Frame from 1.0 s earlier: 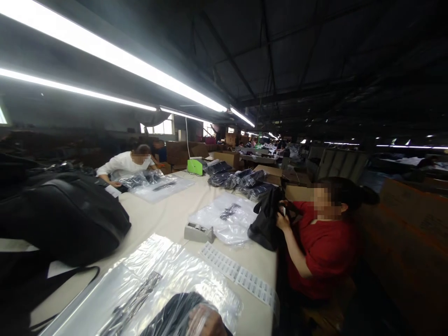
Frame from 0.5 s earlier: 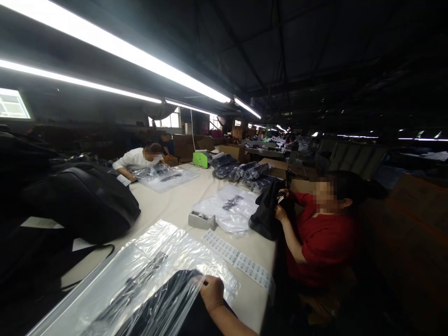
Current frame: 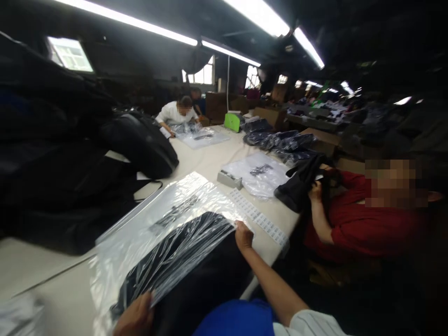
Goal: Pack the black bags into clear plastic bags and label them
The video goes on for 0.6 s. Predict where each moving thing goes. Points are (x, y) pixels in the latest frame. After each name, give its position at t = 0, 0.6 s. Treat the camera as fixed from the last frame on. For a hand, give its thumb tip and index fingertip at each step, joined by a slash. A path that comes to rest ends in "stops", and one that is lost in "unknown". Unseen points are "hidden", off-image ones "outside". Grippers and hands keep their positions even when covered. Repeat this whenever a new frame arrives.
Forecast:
black bag: (186, 275) (198, 281)
clear plastic bag: (171, 247) (190, 252)
right hand: (241, 231)/(235, 228) (255, 268)/(252, 257)

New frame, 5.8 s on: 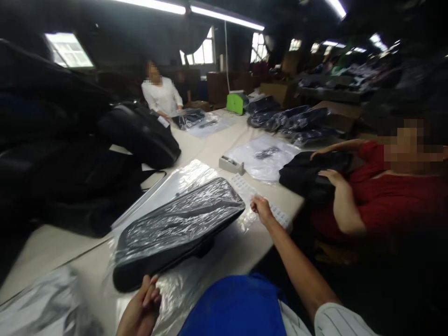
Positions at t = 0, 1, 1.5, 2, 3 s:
black bag: (178, 233) (200, 242) (201, 245) (201, 248) (201, 250)
clear plastic bag: (181, 227) (202, 237) (202, 242) (201, 246) (200, 247)
left hand: (148, 282)/(152, 281) (168, 290)/(173, 303) (164, 324)/outside unknown
right hand: (250, 196)/(248, 197) (242, 247)/(243, 248) (214, 253)/(210, 250) (171, 278)/(159, 261) (217, 280)/(200, 271)

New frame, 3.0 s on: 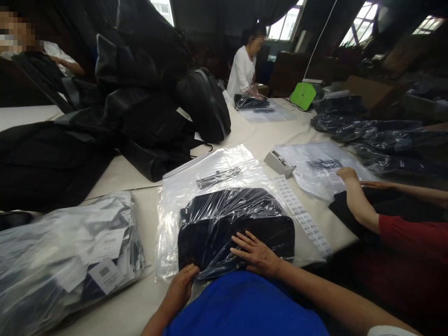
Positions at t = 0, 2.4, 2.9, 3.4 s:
black bag: (234, 231) (252, 205) (244, 196) (227, 211)
clear plastic bag: (234, 229) (252, 200) (245, 193) (228, 209)
right hand: (243, 266)/(231, 250) (275, 237)/(288, 228) (271, 227)/(275, 225) (278, 265)/(279, 273)

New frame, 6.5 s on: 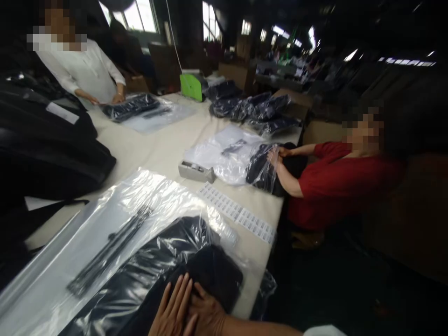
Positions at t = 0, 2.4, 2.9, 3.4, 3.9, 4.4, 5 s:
black bag: (165, 285) hidden (166, 263) outside outside outside (142, 331)
clear plastic bag: (168, 280) (188, 258) (176, 264) outside outside outside outside
right hand: outside/(178, 323) (248, 285)/(237, 271) unknown

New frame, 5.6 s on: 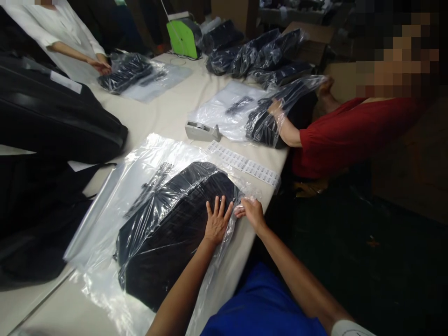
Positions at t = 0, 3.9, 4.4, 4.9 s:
black bag: (175, 233) (188, 180) stops
clear plastic bag: (178, 235) (187, 175) stops
right hand: (241, 198)/(241, 202) (286, 173)/(276, 180) (276, 184)/(277, 184) (255, 134)/(251, 138)

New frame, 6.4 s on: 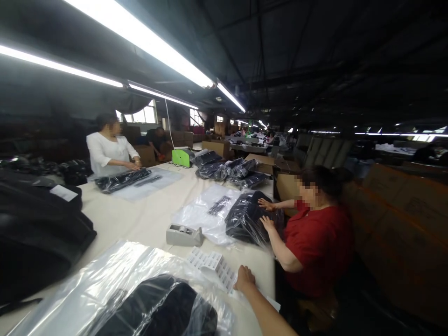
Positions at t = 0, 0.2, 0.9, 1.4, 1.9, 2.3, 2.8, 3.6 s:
sheet of barcode labels: (221, 270) (222, 269) (218, 298) (212, 315) (212, 315) (210, 308) (211, 311) (213, 308)
right hand: (236, 289)/(239, 271) (239, 286)/(238, 272) outside/(217, 321) outside outside outside outside outside

